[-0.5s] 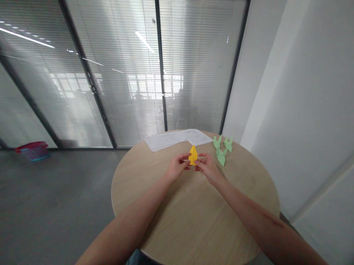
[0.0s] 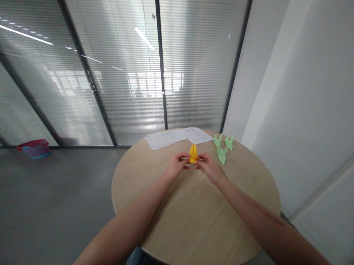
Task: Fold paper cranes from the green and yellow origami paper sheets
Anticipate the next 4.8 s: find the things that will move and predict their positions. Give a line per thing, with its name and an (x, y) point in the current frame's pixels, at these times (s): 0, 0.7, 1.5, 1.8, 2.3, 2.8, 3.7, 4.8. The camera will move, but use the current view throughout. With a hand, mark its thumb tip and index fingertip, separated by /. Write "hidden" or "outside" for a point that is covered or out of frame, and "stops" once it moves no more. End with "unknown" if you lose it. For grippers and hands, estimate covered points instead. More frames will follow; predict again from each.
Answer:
left hand: (191, 159)/(190, 157) (192, 159)/(186, 157) (193, 160)/(187, 161) (189, 160)/(189, 161) (196, 162)/(198, 158) (192, 158)/(190, 150) (192, 159)/(188, 157) (193, 159)/(192, 163)

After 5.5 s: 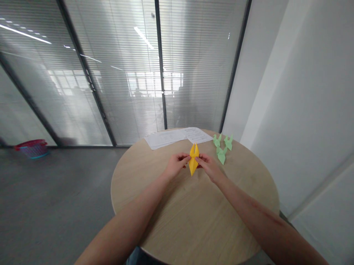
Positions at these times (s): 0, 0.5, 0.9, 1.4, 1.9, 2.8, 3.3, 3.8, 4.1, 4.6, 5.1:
left hand: (191, 158)/(192, 159) (191, 157)/(192, 157) (192, 158)/(192, 161) (193, 159)/(194, 159) (191, 161)/(193, 154) (185, 155)/(186, 154) (185, 154)/(185, 155) (184, 150)/(184, 146) (186, 152)/(187, 153) (183, 150)/(184, 152) (195, 164)/(193, 167)
right hand: (195, 159)/(193, 158) (194, 161)/(192, 158) (194, 160)/(192, 161) (194, 163)/(192, 161) (192, 162)/(191, 157) (191, 165)/(190, 160) (191, 166)/(190, 160) (191, 164)/(191, 159) (191, 164)/(191, 159) (191, 165)/(190, 164) (196, 159)/(196, 157)

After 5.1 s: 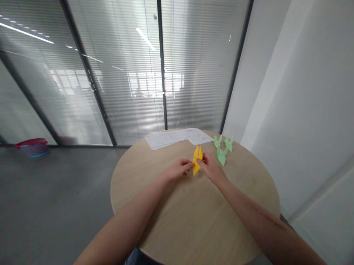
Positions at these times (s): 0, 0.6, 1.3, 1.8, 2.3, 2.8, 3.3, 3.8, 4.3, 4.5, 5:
left hand: (195, 164)/(194, 168) (191, 159)/(190, 161) (196, 166)/(193, 169) (198, 171)/(195, 175) (198, 171)/(195, 175) (198, 171)/(195, 175) (199, 169)/(196, 174) (197, 166)/(196, 171) (197, 166)/(196, 169) (197, 165)/(196, 168) (194, 162)/(194, 159)
right hand: (197, 160)/(197, 158) (205, 152)/(201, 155) (197, 159)/(196, 162) (198, 158)/(196, 162) (199, 158)/(197, 161) (200, 157)/(198, 160) (199, 157)/(197, 160) (200, 157)/(197, 158) (200, 156)/(197, 158) (199, 156)/(196, 158) (198, 159)/(196, 161)

